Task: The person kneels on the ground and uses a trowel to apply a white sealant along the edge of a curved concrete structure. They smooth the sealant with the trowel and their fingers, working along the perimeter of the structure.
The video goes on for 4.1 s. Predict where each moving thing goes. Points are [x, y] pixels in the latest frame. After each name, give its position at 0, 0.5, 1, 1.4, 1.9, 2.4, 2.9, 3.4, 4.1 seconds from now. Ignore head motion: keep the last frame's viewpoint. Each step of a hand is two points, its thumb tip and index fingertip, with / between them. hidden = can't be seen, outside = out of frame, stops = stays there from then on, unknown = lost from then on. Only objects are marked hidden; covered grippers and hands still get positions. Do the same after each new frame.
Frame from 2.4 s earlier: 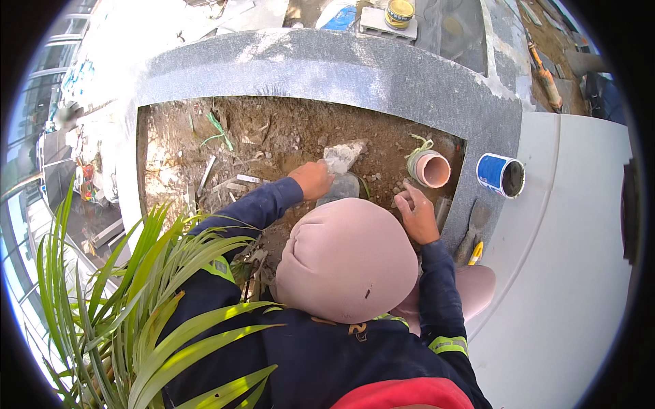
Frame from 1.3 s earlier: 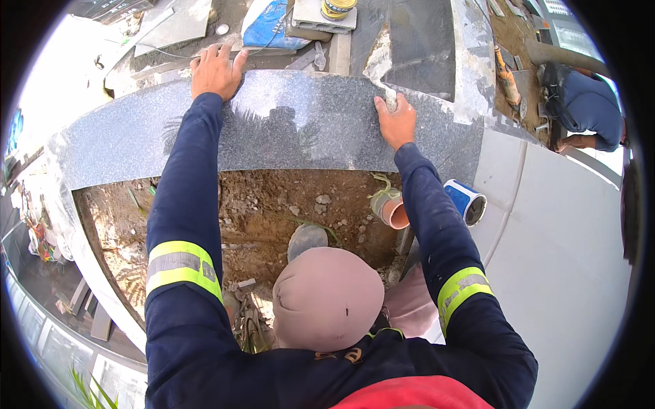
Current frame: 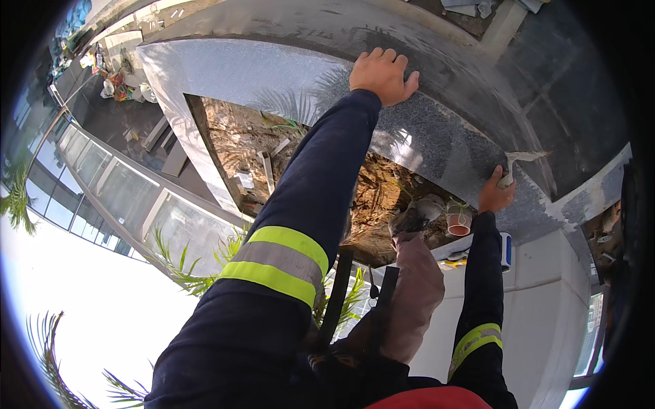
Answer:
metal pointed trowel: [514, 161] [510, 152] [460, 164] [416, 175] [363, 188] [328, 160] [250, 117] [266, 140] [263, 120]
left hand: [414, 73]/[400, 59] [406, 72]/[392, 62] [416, 67]/[404, 59] [427, 66]/[416, 45] [370, 107]/[394, 103] [290, 68]/[314, 56] [262, 66]/[299, 55] [260, 64]/[297, 57] unknown

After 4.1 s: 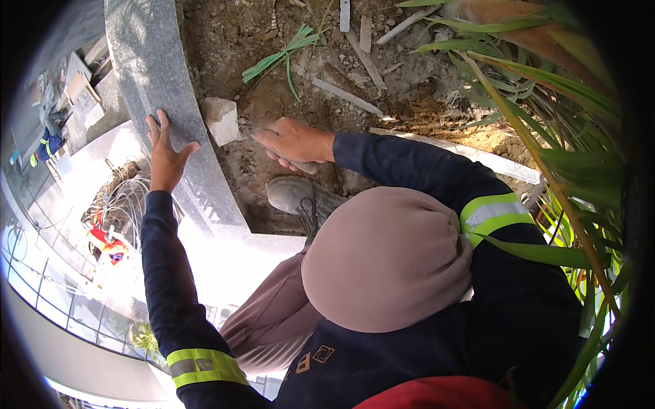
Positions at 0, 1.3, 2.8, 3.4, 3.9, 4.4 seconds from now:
metal pointed trowel: [244, 133] [322, 81] [211, 35] [238, 98] [282, 56] [262, 108]
green plastic twine: [283, 53] [283, 53] [283, 53] [283, 53] [293, 57] [312, 44]
right hand: [255, 131]/[270, 152] [335, 105]/[345, 112] [210, 31]/[222, 46] [252, 104]/[265, 103] [295, 62]/[304, 59] [285, 114]/[287, 104]

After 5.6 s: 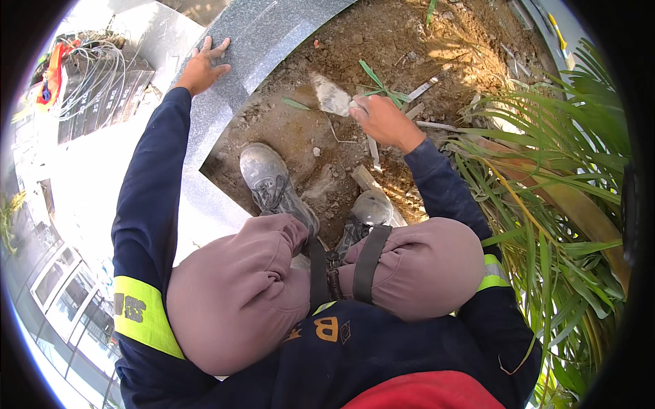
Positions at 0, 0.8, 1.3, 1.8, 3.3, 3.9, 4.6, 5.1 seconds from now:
metal pointed trowel: [341, 102] [289, 104] [298, 119] [296, 131] [339, 124] [345, 97] [314, 101] [315, 102]
left hand: [226, 67]/[230, 40] [185, 87]/[187, 71] [201, 83]/[184, 58] [211, 88]/[185, 57] [211, 88]/[188, 58] [206, 90]/[185, 57] stops
right hand: [351, 111]/[359, 112] [314, 113]/[308, 110] [321, 128]/[316, 126] [307, 138]/[316, 135] [354, 129]/[358, 119] [362, 99]/[365, 91] [324, 101]/[329, 94] [331, 105]/[335, 104]

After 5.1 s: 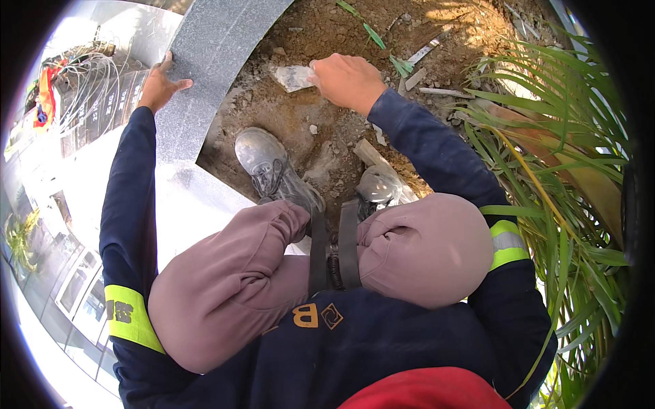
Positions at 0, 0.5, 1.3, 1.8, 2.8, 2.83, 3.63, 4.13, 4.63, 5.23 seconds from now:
metal pointed trowel: [302, 78] [246, 118] [271, 103] [329, 74] [372, 30] [359, 33] [347, 1] outside [329, 13] outside
right hand: [320, 79]/[325, 77] [270, 117]/[273, 115] [292, 100]/[295, 101] [348, 75]/[359, 79] [382, 43]/[378, 60] [375, 42]/[372, 59] [344, 10]/[338, 23] outside/[353, 13] [334, 23]/[338, 35] [334, 2]/[318, 17]

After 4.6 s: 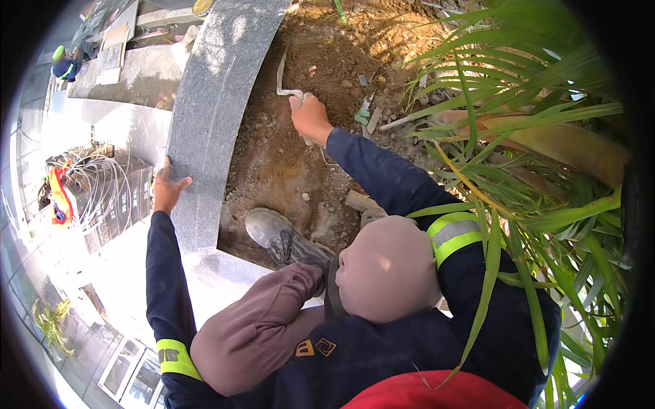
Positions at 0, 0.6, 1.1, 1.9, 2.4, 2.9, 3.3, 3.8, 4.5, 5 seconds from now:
metal pointed trowel: [283, 90] [267, 76] [257, 140] [259, 113] [257, 119] [260, 119] [275, 123] [295, 85] [307, 50] [292, 38]
right hand: [290, 98]/[298, 106] [281, 82]/[274, 99] [271, 133]/[271, 155] [273, 112]/[272, 134] [268, 120]/[269, 140] [272, 123]/[274, 140] [289, 119]/[301, 129] [309, 77]/[323, 83] [318, 49]/[326, 67] [306, 37]/[310, 55]

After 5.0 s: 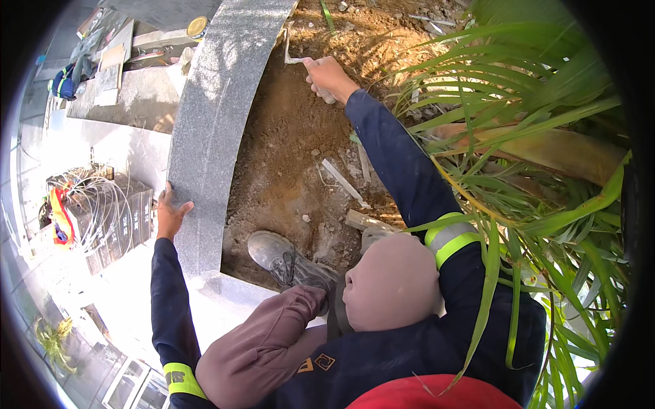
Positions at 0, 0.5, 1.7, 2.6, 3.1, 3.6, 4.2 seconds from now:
metal pointed trowel: [293, 59] [298, 38] [347, 31] [424, 44] [329, 97] [368, 63] [354, 120]
left hand: [193, 203]/[168, 180] [216, 182]/[199, 143] [218, 181]/[200, 140] unknown
right hand: [306, 58]/[310, 76] [311, 42]/[313, 57] [337, 43]/[342, 51] [385, 33]/[384, 38] [343, 109]/[341, 95] [367, 80]/[368, 67] [378, 130]/[373, 115]

